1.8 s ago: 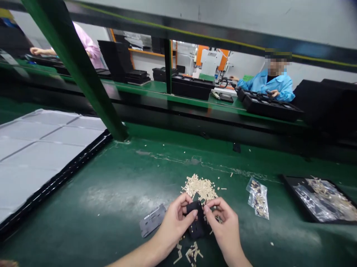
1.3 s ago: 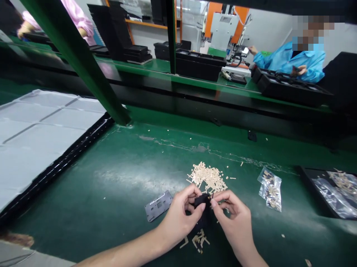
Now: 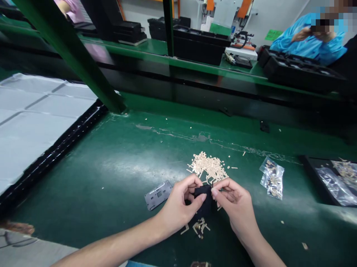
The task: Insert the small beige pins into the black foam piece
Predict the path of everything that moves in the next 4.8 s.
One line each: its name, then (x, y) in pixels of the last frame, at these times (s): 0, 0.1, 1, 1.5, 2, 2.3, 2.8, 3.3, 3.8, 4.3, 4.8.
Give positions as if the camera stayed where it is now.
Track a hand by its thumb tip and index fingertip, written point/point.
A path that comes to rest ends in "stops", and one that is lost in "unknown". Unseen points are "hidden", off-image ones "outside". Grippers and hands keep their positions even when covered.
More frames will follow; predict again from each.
black rectangular piece: (203, 202) (203, 202) (209, 226) (203, 194) (202, 196) (206, 196) (195, 107) (200, 106) stops
small beige pin: hidden hidden hidden hidden hidden hidden hidden hidden (197, 201) (202, 191) (202, 195)
left hand: (206, 195)/(202, 196) (207, 195)/(202, 196) (213, 207)/(206, 199) (208, 200)/(211, 177) (200, 195)/(214, 180) (200, 195)/(214, 179) (193, 106)/(193, 108) (188, 148)/(192, 140) (192, 202)/(197, 204) (202, 188)/(201, 203) (203, 193)/(199, 200)
right hand: (213, 189)/(214, 193) (213, 189)/(214, 193) (215, 205)/(218, 203) (211, 199)/(215, 199) (211, 202)/(214, 201) (213, 190)/(214, 198) (195, 212)/(191, 211) (198, 209)/(198, 213) (201, 200)/(203, 209) (207, 192)/(204, 195) (207, 196)/(200, 189)

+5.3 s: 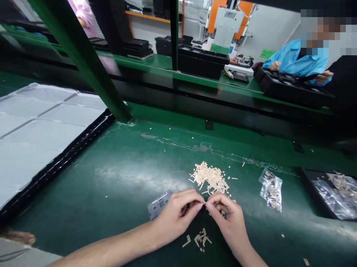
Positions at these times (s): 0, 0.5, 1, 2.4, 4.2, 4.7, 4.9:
small beige pin: (205, 203) (203, 202) (202, 196) (199, 197) hidden hidden hidden
left hand: (203, 204)/(205, 211) (197, 206)/(202, 211) (200, 197)/(200, 203) (200, 191)/(197, 199) unknown
right hand: (207, 204)/(209, 211) (210, 207)/(205, 208) (221, 193)/(216, 190) (217, 197)/(211, 197) outside outside outside

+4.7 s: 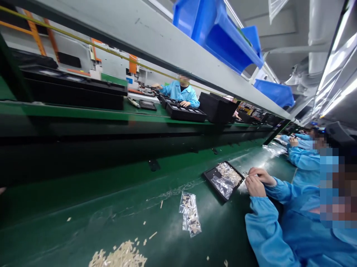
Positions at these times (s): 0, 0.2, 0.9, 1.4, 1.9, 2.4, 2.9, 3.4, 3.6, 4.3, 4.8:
right hand: (251, 166)/(253, 174) (256, 166)/(259, 176) outside outside outside outside outside outside outside outside outside

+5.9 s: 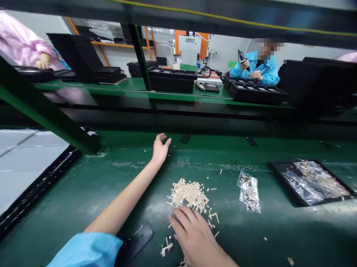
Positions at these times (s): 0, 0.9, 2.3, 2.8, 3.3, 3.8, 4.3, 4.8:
small beige pin: hidden hidden (182, 217) (181, 217) (182, 213) (182, 218) (177, 225) (177, 216)
left hand: (171, 139)/(168, 134) (167, 201)/(171, 197) (181, 220)/(179, 232) (178, 225)/(181, 234) (178, 216)/(179, 226) (180, 220)/(180, 231) (176, 222)/(170, 230) (175, 214)/(171, 225)
right hand: (177, 235)/(169, 218) (183, 220)/(178, 223) (184, 216)/(185, 221) (186, 222)/(181, 226) (192, 214)/(186, 213) (189, 221)/(183, 223) (189, 226)/(183, 227) (194, 219)/(189, 225)

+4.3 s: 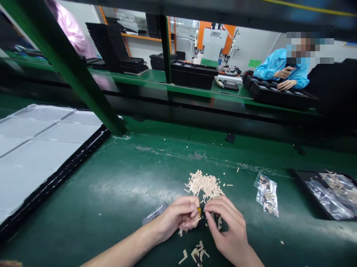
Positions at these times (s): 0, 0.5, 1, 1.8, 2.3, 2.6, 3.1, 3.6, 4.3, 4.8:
black rectangular piece: (155, 214) (155, 214) (155, 214) (172, 198) (197, 216) stops
small beige pin: (199, 211) (198, 203) (198, 218) (205, 206) (207, 205) (206, 207) (205, 205) (206, 207) (206, 206) hidden
left hand: (198, 207)/(192, 214) (197, 201)/(192, 210) (199, 215)/(191, 220) (179, 199)/(178, 200) (203, 209)/(196, 211) (202, 211)/(195, 214) stops
right hand: (210, 214)/(206, 214) (215, 209)/(211, 213) (207, 220)/(201, 222) (208, 208)/(209, 212) stops

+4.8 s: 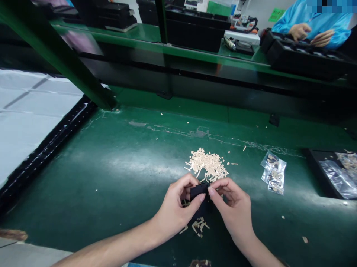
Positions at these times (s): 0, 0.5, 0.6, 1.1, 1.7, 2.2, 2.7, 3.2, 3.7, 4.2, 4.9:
black rectangular piece: (200, 198) (199, 198) (200, 199) (202, 207) (201, 190) (196, 193) (198, 196) (188, 154) (211, 103) (227, 105) (227, 105)
left hand: (203, 193)/(197, 197) (204, 192)/(196, 195) (204, 193)/(195, 194) (208, 198)/(198, 194) (209, 200)/(207, 175) (202, 197)/(207, 177) (200, 195)/(213, 182) (188, 146)/(194, 147) (215, 97)/(211, 98) (197, 168)/(200, 172) (196, 192)/(198, 197)
right hand: (211, 188)/(211, 192) (210, 187)/(211, 193) (210, 188)/(211, 192) (210, 192)/(212, 192) (209, 192)/(212, 194) (209, 199)/(212, 197) (208, 202)/(210, 199) (208, 189)/(207, 195) (218, 181)/(215, 187) (209, 218)/(204, 227) (203, 204)/(201, 204)

